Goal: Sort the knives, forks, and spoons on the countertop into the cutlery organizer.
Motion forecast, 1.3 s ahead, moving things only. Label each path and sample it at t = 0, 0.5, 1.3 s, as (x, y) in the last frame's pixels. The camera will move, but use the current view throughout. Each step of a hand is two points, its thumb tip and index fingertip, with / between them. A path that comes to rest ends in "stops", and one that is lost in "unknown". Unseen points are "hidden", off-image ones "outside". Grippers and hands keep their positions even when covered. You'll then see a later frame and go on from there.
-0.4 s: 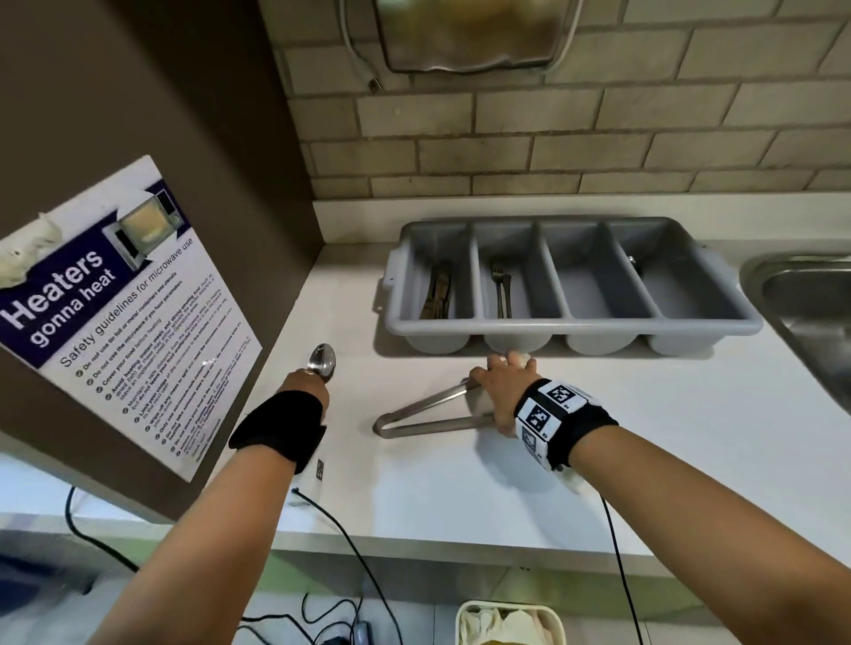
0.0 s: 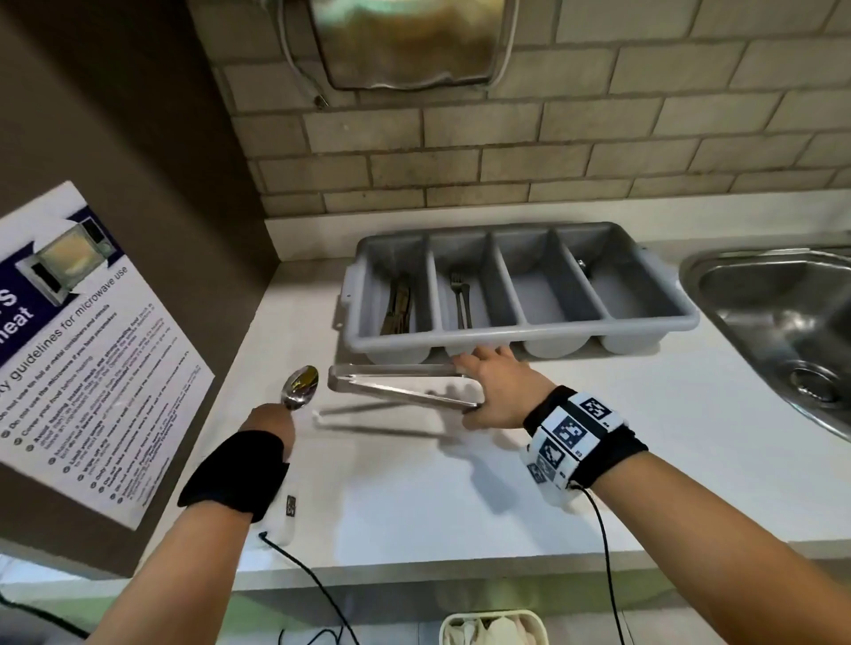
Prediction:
metal spoon: (295, 396) (481, 261) (615, 265)
metal tongs: (410, 384) (586, 272) (659, 252)
left hand: (281, 430)/(276, 421) (467, 295)/(489, 287) (602, 299)/(606, 286)
right hand: (457, 423)/(449, 365) (582, 310)/(599, 282) (657, 281)/(653, 296)

